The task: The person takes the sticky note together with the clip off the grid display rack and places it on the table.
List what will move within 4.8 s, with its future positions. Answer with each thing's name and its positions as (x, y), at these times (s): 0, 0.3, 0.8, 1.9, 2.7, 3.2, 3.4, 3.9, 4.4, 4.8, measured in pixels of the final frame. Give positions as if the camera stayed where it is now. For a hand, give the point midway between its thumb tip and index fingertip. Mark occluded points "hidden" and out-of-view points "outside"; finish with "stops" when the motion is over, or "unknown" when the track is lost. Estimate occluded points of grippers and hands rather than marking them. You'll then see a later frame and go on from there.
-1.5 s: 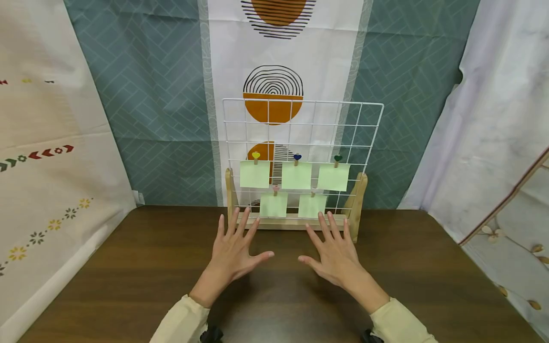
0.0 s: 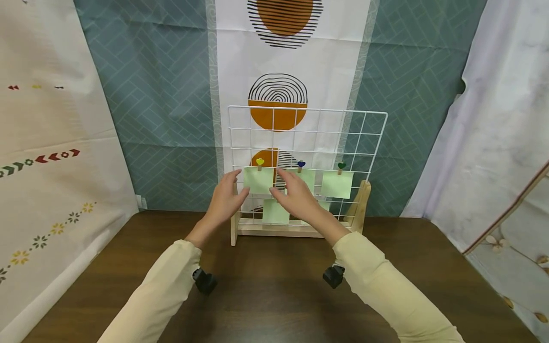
light green sticky note: (258, 181) (258, 181) (260, 182) (260, 182) (258, 182) (257, 199) (253, 211) (243, 232) (228, 255) (219, 256)
wooden clip with yellow heart: (260, 164) (260, 164) (260, 163) (261, 163) (272, 157) (283, 178) (290, 190) (311, 215) (342, 246) (366, 252)
left hand: (242, 179) (242, 174) (241, 173) (242, 172) (241, 171) (240, 187) (236, 200) (227, 221) (214, 242) (205, 246)
right hand: (270, 178) (262, 164) (255, 158) (258, 158) (267, 156) (278, 177) (285, 189) (307, 214) (338, 245) (363, 251)

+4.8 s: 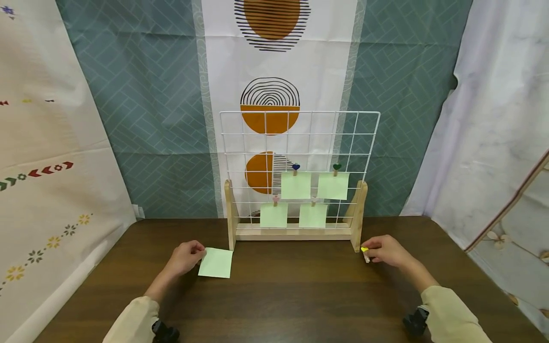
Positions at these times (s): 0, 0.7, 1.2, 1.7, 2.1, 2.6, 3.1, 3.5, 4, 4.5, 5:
light green sticky note: (216, 263) (207, 266) (201, 278) stops
wooden clip with yellow heart: (365, 253) (379, 255) stops
left hand: (202, 254) (194, 257) (194, 257) (191, 252) (197, 241) (221, 221) (249, 201) (270, 188) (280, 183) (281, 177) (281, 177)
right hand: (363, 252) (376, 255) (378, 252) (381, 236) (371, 218) (339, 196) (314, 176) (300, 168) (294, 161) (291, 166) (291, 168)

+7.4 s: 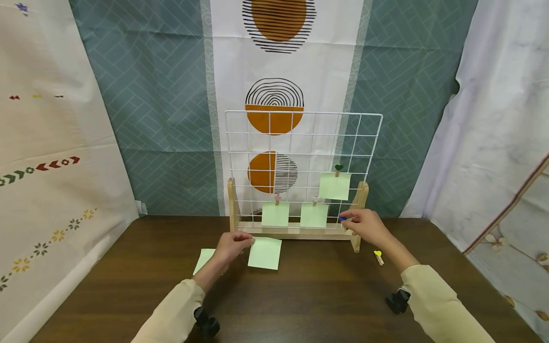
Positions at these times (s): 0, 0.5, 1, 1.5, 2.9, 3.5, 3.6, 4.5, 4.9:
light green sticky note: (265, 253) (252, 256) (246, 260) (244, 260) (252, 263) stops
light green sticky note: (335, 186) (335, 186) (335, 186) (335, 186) (335, 186) (335, 186) (335, 186) (335, 186) (350, 187)
wooden clip with blue heart: (343, 222) (367, 234) (385, 248) (386, 255) stops
left hand: (251, 241) (237, 248) (230, 250) (228, 251) (218, 232) (251, 211) (259, 207) (317, 185) (322, 181)
right hand: (340, 220) (363, 232) (383, 246) (384, 253) (384, 233) (367, 196) (365, 188) (339, 162) (335, 165)

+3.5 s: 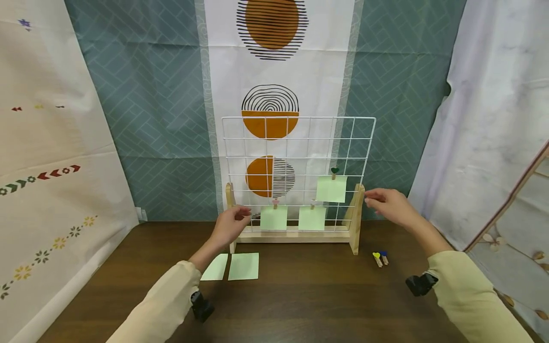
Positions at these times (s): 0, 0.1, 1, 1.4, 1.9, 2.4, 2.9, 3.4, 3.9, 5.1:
light green sticky note: (331, 189) (331, 189) (331, 189) (333, 190) (335, 190) (336, 189) (332, 194) (324, 209) (307, 225) (281, 258)
wooden clip with green heart: (335, 172) (335, 172) (335, 172) (333, 172) (334, 171) (334, 170) (332, 167) (333, 179) (338, 193) (374, 229)
left hand: (249, 215) (257, 210) (313, 187) (318, 183) (320, 179) (318, 179) (315, 184) (306, 198) (291, 216) (266, 248)
right hand: (363, 197) (360, 190) (334, 165) (331, 168) (331, 167) (333, 165) (331, 164) (330, 178) (335, 194) (372, 228)

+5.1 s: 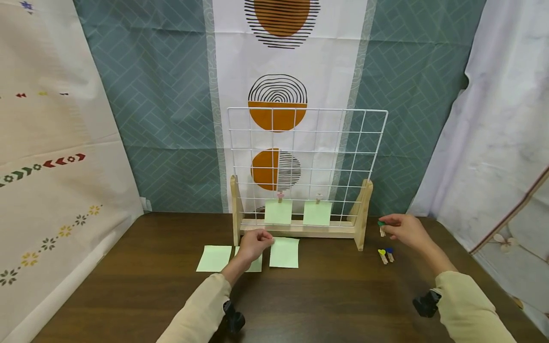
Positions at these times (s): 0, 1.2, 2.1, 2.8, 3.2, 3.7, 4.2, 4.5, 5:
light green sticky note: (285, 252) (277, 257) (277, 263) stops
wooden clip with green heart: (381, 227) (398, 253) stops
left hand: (270, 242) (263, 247) (252, 240) (246, 218) (255, 207) (260, 205) (263, 207) stops
right hand: (378, 225) (397, 251) (397, 245) (368, 220) (327, 210) (292, 202) (281, 195) (277, 192) (275, 194)

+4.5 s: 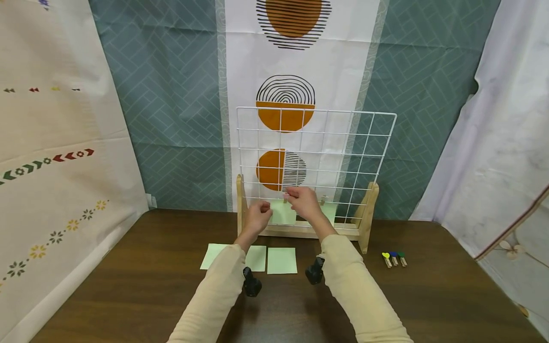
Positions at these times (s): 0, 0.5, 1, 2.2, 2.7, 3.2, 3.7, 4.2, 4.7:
light green sticky note: (283, 212) (283, 213) (284, 213) (285, 224) (300, 237) (316, 253) (313, 256) stops
wooden clip with pink heart: (286, 195) (285, 196) (286, 196) (317, 208) (344, 219) (372, 237) (393, 242) (411, 253) (410, 257)
left hand: (269, 208) (270, 209) (269, 209) (268, 222) (284, 237) (300, 251) (296, 253) stops
right hand: (283, 192) (281, 194) (282, 194) (314, 206) (341, 216) (367, 235) (391, 239) (409, 249) (408, 253)

